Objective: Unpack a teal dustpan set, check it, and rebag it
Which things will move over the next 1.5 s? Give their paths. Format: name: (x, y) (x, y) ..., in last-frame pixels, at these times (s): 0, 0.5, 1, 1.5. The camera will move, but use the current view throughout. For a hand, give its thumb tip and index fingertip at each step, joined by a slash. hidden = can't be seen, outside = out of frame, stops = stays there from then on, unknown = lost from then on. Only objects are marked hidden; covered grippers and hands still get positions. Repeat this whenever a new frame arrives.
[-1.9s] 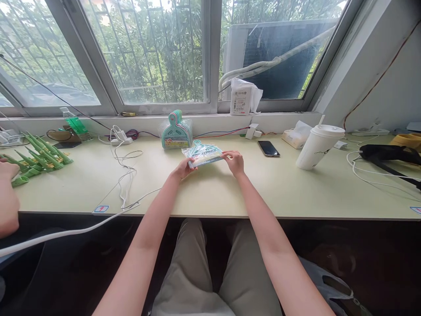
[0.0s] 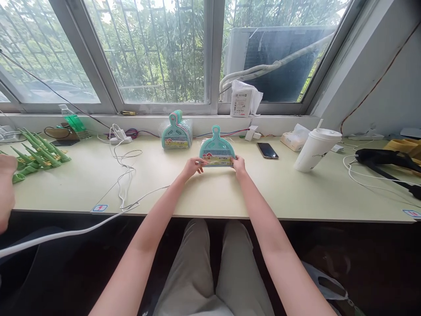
teal dustpan set in clear bag: (216, 151) (210, 147) (212, 146) (215, 134)
left hand: (208, 165)/(207, 164) (200, 157)/(193, 149) (201, 155)/(199, 154) (204, 140)/(201, 139)
right hand: (230, 156)/(229, 157) (223, 153)/(222, 155) (226, 156)/(224, 155) (226, 144)/(225, 145)

